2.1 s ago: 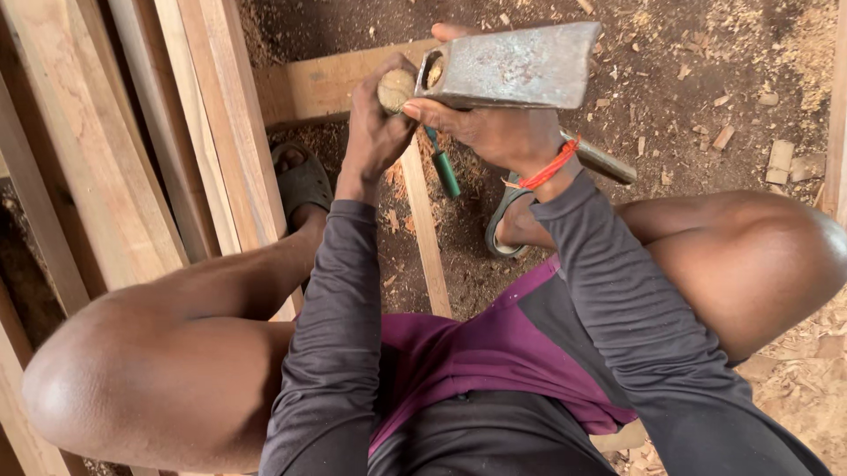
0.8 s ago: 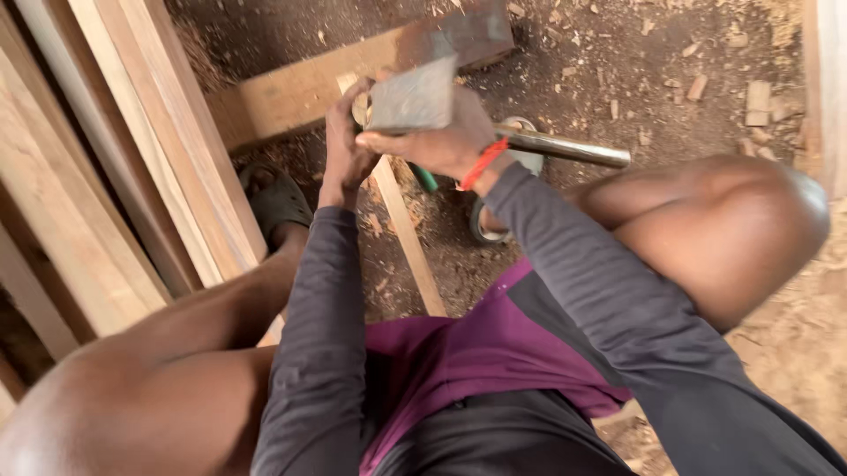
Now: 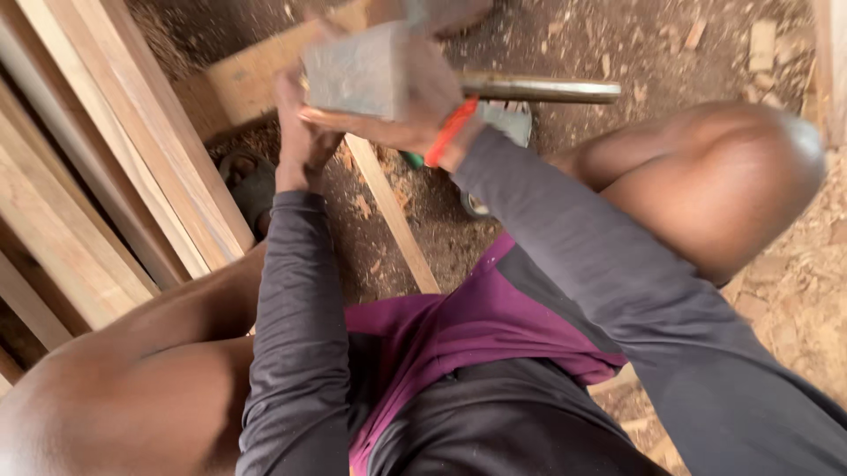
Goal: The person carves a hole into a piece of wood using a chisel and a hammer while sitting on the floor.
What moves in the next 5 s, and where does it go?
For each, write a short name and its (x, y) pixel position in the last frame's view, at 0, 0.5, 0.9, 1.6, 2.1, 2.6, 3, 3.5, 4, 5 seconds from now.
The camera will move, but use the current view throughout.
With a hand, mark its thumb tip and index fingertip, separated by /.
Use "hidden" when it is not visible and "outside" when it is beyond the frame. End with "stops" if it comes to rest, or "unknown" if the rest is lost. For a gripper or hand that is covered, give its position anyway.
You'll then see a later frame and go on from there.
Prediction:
steel adze-head hammer with wooden handle: (360, 77) (354, 100) (400, 52) (362, 66) (399, 58) (383, 70) (360, 82) (473, 39) (501, 44) (464, 40)
chisel with bright green handle: (326, 96) (325, 103) (317, 84) (325, 79) (331, 76) (323, 77) (316, 78) (305, 79) (295, 42) (299, 95)
left hand: (344, 97)/(305, 62) (344, 95)/(337, 79) (355, 82)/(331, 56) (346, 94)/(329, 73) (375, 90)/(344, 52) (337, 84)/(307, 60) (351, 104)/(313, 62) (352, 72)/(326, 66) (324, 38)/(286, 18) (333, 62)/(318, 81)
right hand: (311, 131)/(312, 34) (325, 145)/(343, 73) (331, 130)/(316, 96) (299, 138)/(298, 65) (340, 127)/(325, 82) (353, 24)/(333, 72) (322, 122)/(325, 20) (385, 80)/(388, 21) (442, 54)/(447, 19) (405, 46)/(409, 21)

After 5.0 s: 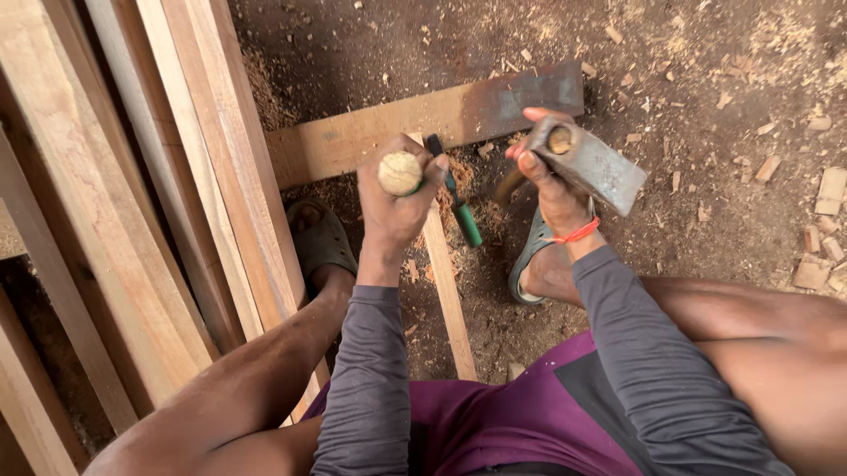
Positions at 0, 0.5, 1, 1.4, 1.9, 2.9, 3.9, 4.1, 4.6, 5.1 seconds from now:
steel adze-head hammer with wooden handle: (585, 161) (505, 207) (524, 205) (592, 168) (593, 165) (604, 166) (603, 159) (592, 170) (596, 184) (597, 186)
chisel with bright green handle: (400, 175) (412, 182) (423, 189) (431, 194) (369, 163) (347, 216) stops
chisel with dark green handle: (457, 198) (457, 198) (457, 198) (457, 198) (457, 198) (457, 198) (421, 133) (375, 162) (413, 128) (436, 146)
left hand: (446, 156)/(427, 171) (457, 196)/(446, 178) (453, 218)/(444, 191) (463, 190)/(446, 189) (397, 162)/(372, 148) (458, 233)/(453, 193) (445, 116)/(404, 115) (384, 114)/(351, 111) (467, 133)/(442, 134) (485, 155)/(466, 141)
right hand: (525, 157)/(525, 122) (414, 264)/(431, 161) (423, 255)/(433, 154) (527, 177)/(543, 103) (536, 163)/(546, 117) (549, 160)/(552, 118) (549, 152)/(553, 113) (534, 164)/(540, 123) (539, 179)/(545, 135) (539, 177)/(545, 134)

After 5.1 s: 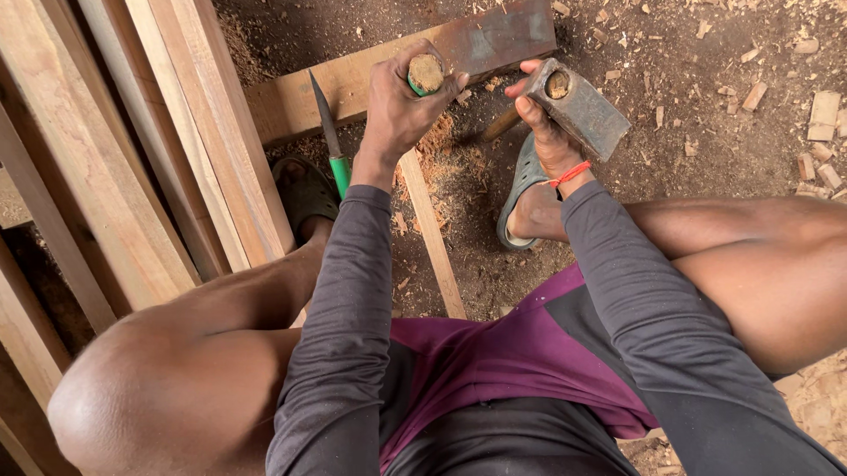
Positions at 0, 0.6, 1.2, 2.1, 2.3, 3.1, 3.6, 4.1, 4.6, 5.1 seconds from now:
steel adze-head hammer with wooden handle: (578, 108) (553, 70) (444, 115) (525, 99) (530, 97) (468, 93) (458, 104) (512, 96) (528, 96) (471, 97)
chisel with dark green handle: (422, 79) (415, 91) (420, 85) (428, 74) (426, 72) (398, 88) (407, 82) (419, 75) (414, 86) (412, 89)
left hand: (467, 79)/(448, 70) (427, 92)/(430, 67) (413, 124)/(384, 78) (461, 96)/(443, 54) (459, 94)/(438, 53) (431, 114)/(391, 59) (419, 124)/(381, 83) (452, 94)/(431, 81) (456, 111)/(429, 70) (432, 138)/(396, 110)
right hand: (521, 102)/(527, 67) (438, 119)/(466, 45) (399, 145)/(414, 63) (421, 120)/(451, 51) (420, 120)/(452, 45) (409, 135)/(424, 64) (402, 129)/(425, 52) (427, 117)/(451, 56) (420, 119)/(444, 47) (406, 146)/(411, 96)

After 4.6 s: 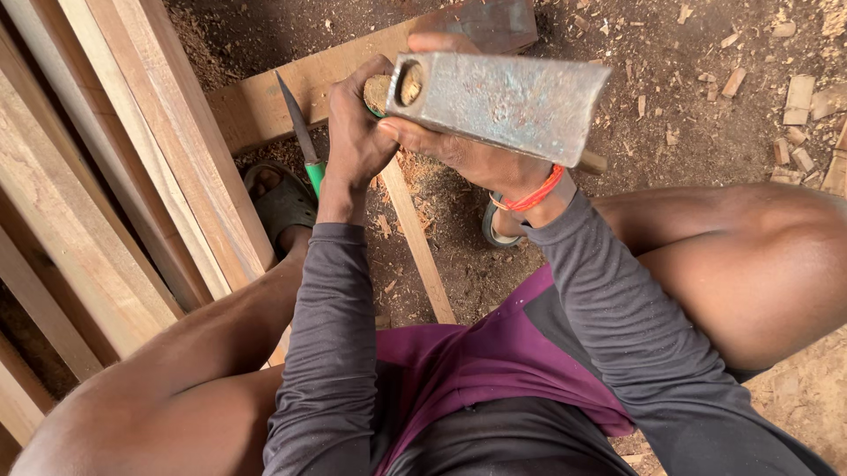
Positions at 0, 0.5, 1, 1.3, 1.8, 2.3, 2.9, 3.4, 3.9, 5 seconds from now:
steel adze-head hammer with wooden handle: (500, 103) (442, 100) (470, 91) (516, 101) (425, 105) (467, 85) (427, 124) (387, 160) (482, 96) (392, 119)
left hand: (429, 110)/(399, 66) (408, 136)/(369, 108) (420, 115)/(382, 71) (421, 113)/(396, 69) (370, 108)/(334, 87) (413, 110)/(394, 84) (375, 143)/(347, 121) (387, 137)/(374, 121) (386, 111)/(363, 85) (377, 126)/(332, 91)
right hand: (385, 132)/(405, 52) (375, 155)/(377, 102) (387, 146)/(389, 61) (402, 141)/(427, 41) (383, 163)/(394, 64) (399, 137)/(420, 53) (376, 177)/(395, 72) (366, 187)/(374, 130) (389, 141)/(416, 34) (356, 165)/(368, 70)

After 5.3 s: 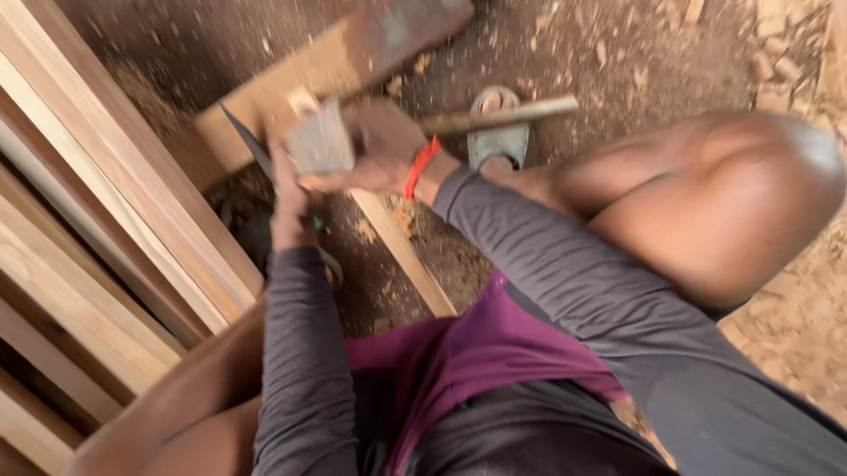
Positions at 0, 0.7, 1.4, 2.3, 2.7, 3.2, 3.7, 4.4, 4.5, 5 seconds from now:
steel adze-head hammer with wooden handle: (320, 140) (371, 104) (347, 137) (347, 140) (341, 170) (351, 129) (357, 133) (397, 100) (397, 117) (361, 139)
left hand: (302, 141)/(294, 129) (337, 115)/(320, 100) (306, 141)/(308, 128) (280, 129)/(288, 123) (319, 149)/(316, 134) (340, 145)/(301, 120) (322, 144)/(309, 131) (326, 165)/(306, 143) (311, 154)/(306, 141) (324, 169)/(311, 160)
right hand: (312, 194)/(316, 123) (313, 172)/(302, 96) (315, 192)/(299, 90) (307, 184)/(283, 92) (326, 205)/(308, 129) (317, 186)/(299, 90) (321, 195)/(302, 109) (312, 178)/(288, 58) (319, 184)/(296, 70) (317, 195)/(296, 89)

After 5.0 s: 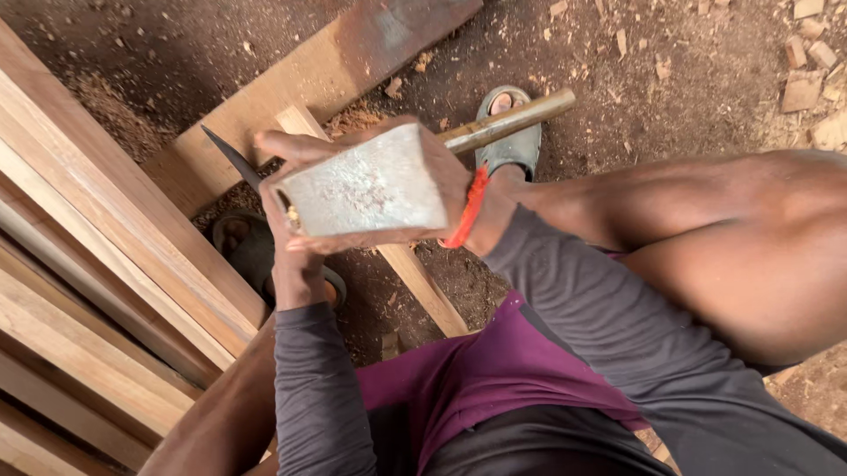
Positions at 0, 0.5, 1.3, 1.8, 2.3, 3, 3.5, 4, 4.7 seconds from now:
steel adze-head hammer with wooden handle: (364, 186) (353, 187) (347, 181) (342, 173) (344, 167) (479, 83) (451, 86) (446, 95) (310, 186)
chisel with dark green handle: hidden hidden hidden hidden hidden (264, 157) (260, 185) (274, 185) hidden
left hand: (320, 182)/(304, 169) (315, 167)/(298, 156) (314, 157)/(299, 145) (346, 164)/(303, 133) (360, 171)/(326, 149) (303, 141)/(252, 143) (285, 146)/(277, 172) (302, 148)/(288, 169) (357, 135)/(315, 117)
right hand: (317, 246)/(286, 144) (325, 220)/(290, 135) (319, 243)/(268, 144) (326, 233)/(306, 147) (325, 233)/(313, 157) (402, 114)/(403, 50) (385, 122)/(378, 56) (373, 129)/(372, 63) (269, 257)/(229, 183)

